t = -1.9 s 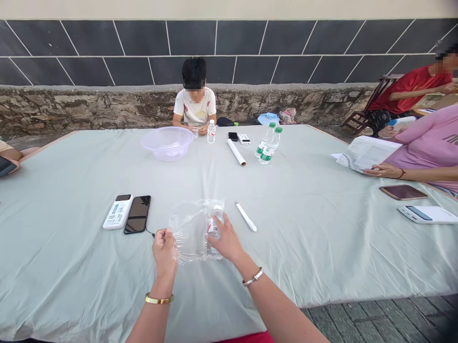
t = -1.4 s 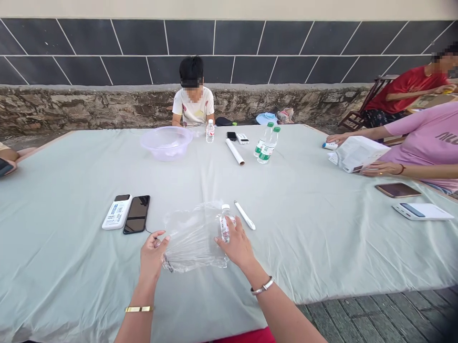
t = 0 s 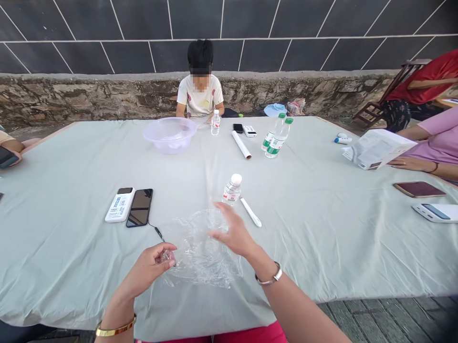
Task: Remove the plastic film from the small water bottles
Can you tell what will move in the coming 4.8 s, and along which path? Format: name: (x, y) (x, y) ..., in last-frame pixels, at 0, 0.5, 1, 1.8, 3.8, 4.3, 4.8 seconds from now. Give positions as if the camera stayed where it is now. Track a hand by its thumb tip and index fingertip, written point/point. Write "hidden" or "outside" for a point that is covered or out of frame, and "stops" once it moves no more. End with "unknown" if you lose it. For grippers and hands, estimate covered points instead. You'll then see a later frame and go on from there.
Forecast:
small water bottle with red label: (231, 191) (231, 191) (231, 191) (231, 191) hidden (224, 165) (223, 153)
clear plastic film: (200, 250) (181, 272) (179, 243) (197, 238) (177, 171) hidden hidden
left hand: (174, 260)/(175, 251) (162, 261)/(159, 235) (159, 237)/(157, 241) (191, 222)/(195, 228) (176, 170)/(175, 170) (181, 150)/(181, 151) (195, 210)/(197, 215)
right hand: (213, 225)/(215, 200) (206, 288)/(198, 291) (216, 252)/(211, 253) (195, 247)/(194, 224) unknown

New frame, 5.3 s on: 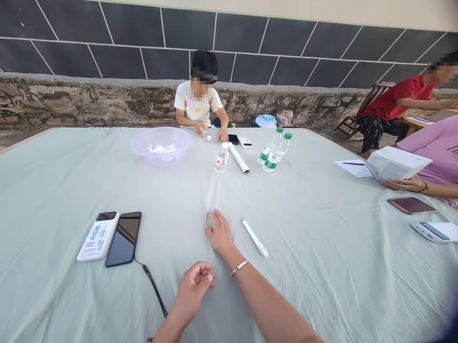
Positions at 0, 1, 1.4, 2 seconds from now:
left hand: (211, 271)/(212, 270) (205, 296)/(206, 291) stops
right hand: (209, 225)/(209, 212) (205, 242)/(207, 229) unknown

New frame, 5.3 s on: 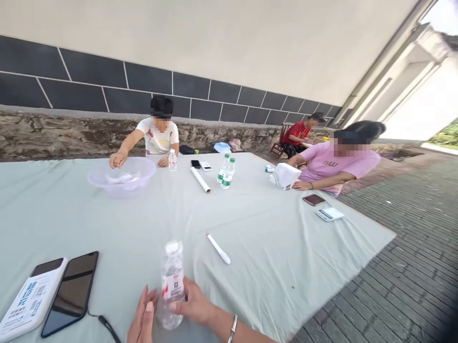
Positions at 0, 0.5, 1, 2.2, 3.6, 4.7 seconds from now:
small water bottle with red label: (172, 286) (165, 300) hidden hidden (169, 286) (177, 277)
clear plastic film: (172, 290) (166, 304) hidden hidden (168, 287) (163, 283)
white pen-shaped cutter: (219, 249) (216, 246) (186, 248) (210, 250) (212, 257) (212, 257)
right hand: (170, 303)/(165, 287) (211, 250)/(209, 240) (191, 248)/(186, 246) (207, 257)/(204, 247) (167, 298)/(171, 271) (182, 273)/(176, 272)

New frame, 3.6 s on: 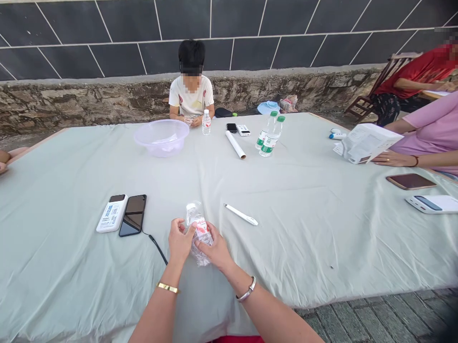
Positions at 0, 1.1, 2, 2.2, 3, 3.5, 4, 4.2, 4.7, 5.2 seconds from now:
small water bottle with red label: (199, 233) (206, 228) (204, 239) (204, 240) (205, 226) (214, 218) (224, 194) (222, 188) stops
clear plastic film: (198, 234) (194, 230) (187, 231) (177, 228) (179, 233) (179, 231) (178, 237) (183, 234) (170, 237) (167, 246)
left hand: (193, 222)/(185, 226) (177, 240)/(174, 249) (181, 226)/(179, 236) (171, 227)/(168, 237) (158, 230)/(159, 227) (146, 230)/(147, 229) (144, 241)/(145, 241) (152, 242)/(155, 242) (157, 258)/(156, 257) (155, 256)/(151, 230)
right hand: (197, 241)/(201, 223) (210, 226)/(205, 224) (203, 237)/(199, 232) (201, 237)/(203, 226) (199, 232)/(210, 209) (211, 230)/(220, 212) (218, 203)/(224, 193) (215, 197)/(222, 186) (185, 250)/(164, 216) (185, 251)/(186, 252)

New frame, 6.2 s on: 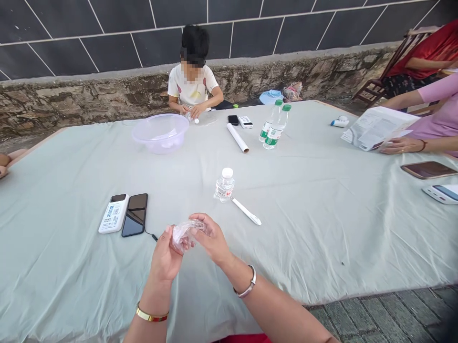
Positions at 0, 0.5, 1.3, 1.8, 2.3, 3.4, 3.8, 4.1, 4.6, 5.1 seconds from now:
small water bottle with red label: (225, 186) (225, 186) (225, 186) (223, 157) (220, 135) stops
clear plastic film: (185, 232) (185, 229) (170, 177) (185, 192) (189, 193) hidden hidden hidden hidden hidden
left hand: (173, 225)/(181, 235) (194, 225)/(186, 225) (169, 173)/(168, 173) (184, 186)/(181, 188) (186, 186)/(185, 188) (195, 180)/(195, 180) (194, 207)/(193, 198) (191, 208)/(191, 200) (192, 212)/(189, 204) (196, 213)/(192, 206)
right hand: (190, 230)/(188, 220) (189, 235)/(182, 235) (229, 199)/(242, 185) (218, 167)/(226, 164) (217, 143)/(228, 138) (197, 205)/(191, 197) (194, 204)/(192, 204) (194, 204)/(192, 202) (194, 203)/(192, 202) (203, 168)/(206, 165)

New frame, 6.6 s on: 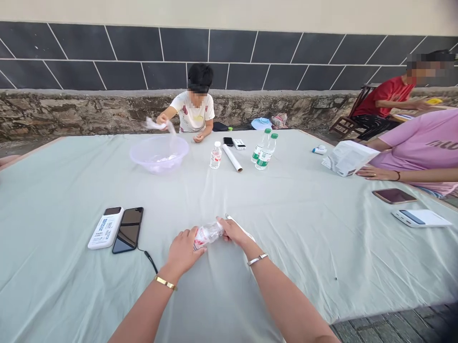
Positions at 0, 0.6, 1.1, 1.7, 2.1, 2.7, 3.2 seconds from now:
small water bottle with red label: (208, 235) (202, 240) (201, 242) (201, 242) (207, 242) (219, 250) (205, 236)
white pen-shaped cutter: (242, 230) (227, 226) (223, 243) (234, 222) (233, 226) stops
left hand: (203, 248)/(199, 231) (193, 232)/(200, 239) (188, 230)/(197, 238) (188, 232)/(196, 238) (196, 240)/(198, 238) (195, 235)/(200, 233) (202, 238)/(197, 231)
right hand: (217, 217)/(222, 231) (229, 229)/(227, 227) (225, 247)/(219, 243) (234, 226)/(231, 222) (205, 239)/(203, 229) (222, 238)/(204, 247) (197, 250)/(200, 233)

